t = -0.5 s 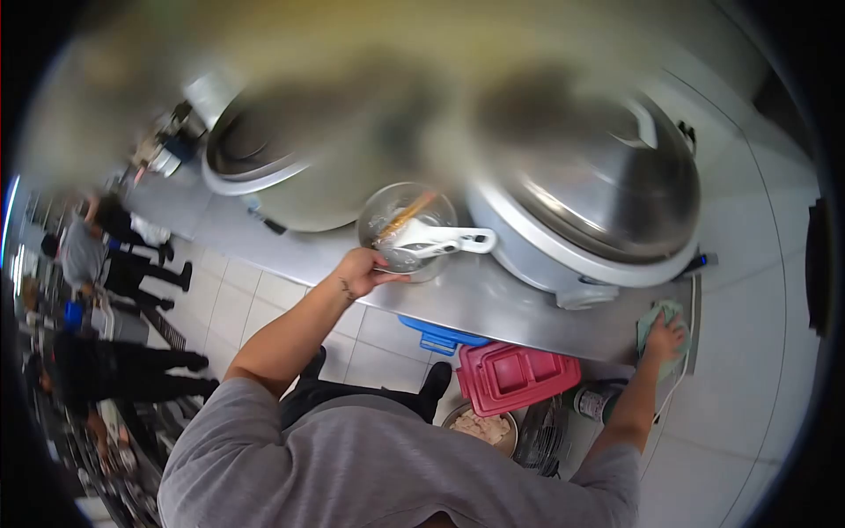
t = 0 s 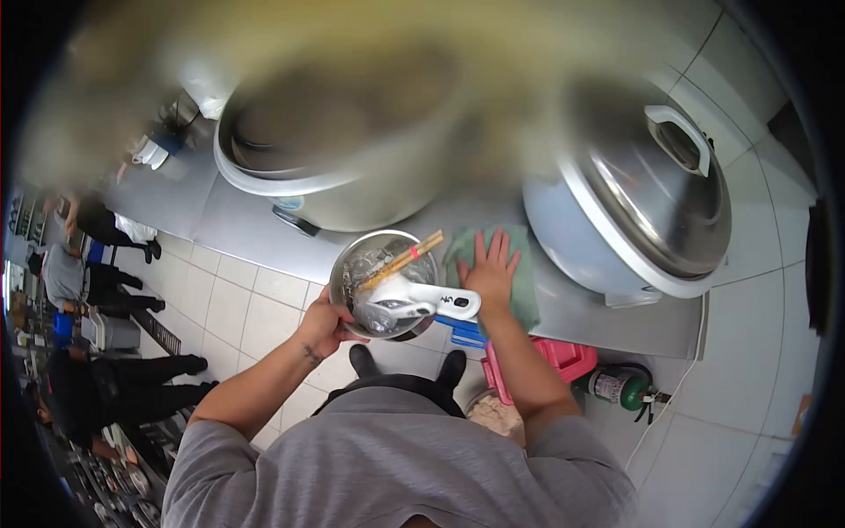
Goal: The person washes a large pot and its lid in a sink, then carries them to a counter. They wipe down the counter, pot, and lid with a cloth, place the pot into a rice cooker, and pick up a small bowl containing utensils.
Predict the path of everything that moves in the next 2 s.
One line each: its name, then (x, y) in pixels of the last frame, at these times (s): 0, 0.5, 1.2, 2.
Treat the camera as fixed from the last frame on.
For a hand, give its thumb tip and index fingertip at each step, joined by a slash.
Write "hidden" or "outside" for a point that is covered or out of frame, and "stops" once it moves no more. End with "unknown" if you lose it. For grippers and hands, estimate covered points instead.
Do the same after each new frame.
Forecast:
small metal bowl with utensils: (385, 285) (254, 278) (192, 212) (139, 197)
green cloth: (492, 271) (394, 259) (249, 228) (171, 198)
left hand: (349, 319)/(350, 280) (224, 302)/(233, 271) (176, 234)/(179, 218) (134, 210)/(136, 211)
right hand: (468, 262)/(486, 233) (404, 239)/(422, 218) (265, 260)/(269, 229) (178, 184)/(181, 172)

